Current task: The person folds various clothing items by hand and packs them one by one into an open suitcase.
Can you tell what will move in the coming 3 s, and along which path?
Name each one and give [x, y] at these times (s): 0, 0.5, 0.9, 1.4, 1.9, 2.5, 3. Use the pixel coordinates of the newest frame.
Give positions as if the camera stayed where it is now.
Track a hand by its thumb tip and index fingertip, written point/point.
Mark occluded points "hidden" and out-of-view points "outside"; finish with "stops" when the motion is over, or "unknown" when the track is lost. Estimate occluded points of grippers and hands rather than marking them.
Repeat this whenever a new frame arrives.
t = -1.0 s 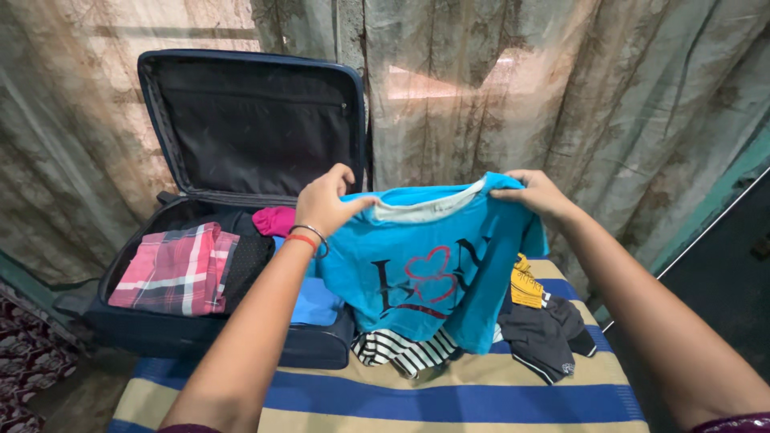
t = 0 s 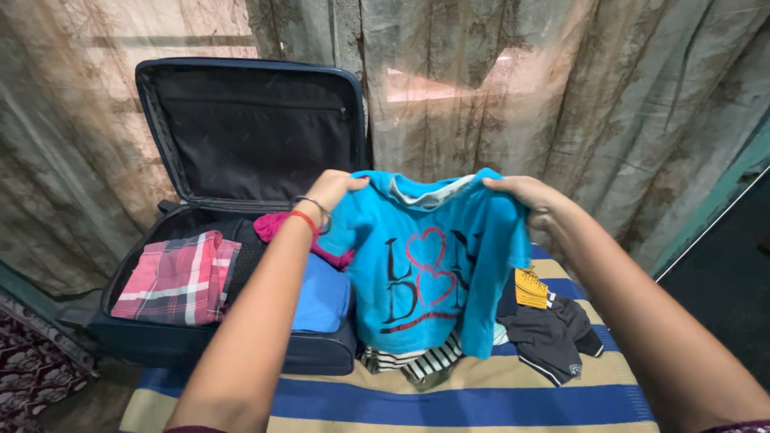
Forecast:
turquoise printed shirt: [423, 267] [422, 272] [415, 271] [407, 271] [423, 264] [421, 247] [424, 248]
left hand: [367, 179]/[366, 189] [413, 193]/[412, 206] [415, 185]/[418, 203] [410, 198]/[415, 201] [409, 225]/[411, 213] [402, 214]/[396, 207] [397, 199]/[388, 198]
right hand: [485, 181]/[478, 192] [418, 209]/[414, 194] [417, 192]/[412, 175] [424, 216]/[426, 170] [427, 199]/[423, 193] [453, 195]/[443, 179] [460, 179]/[455, 169]

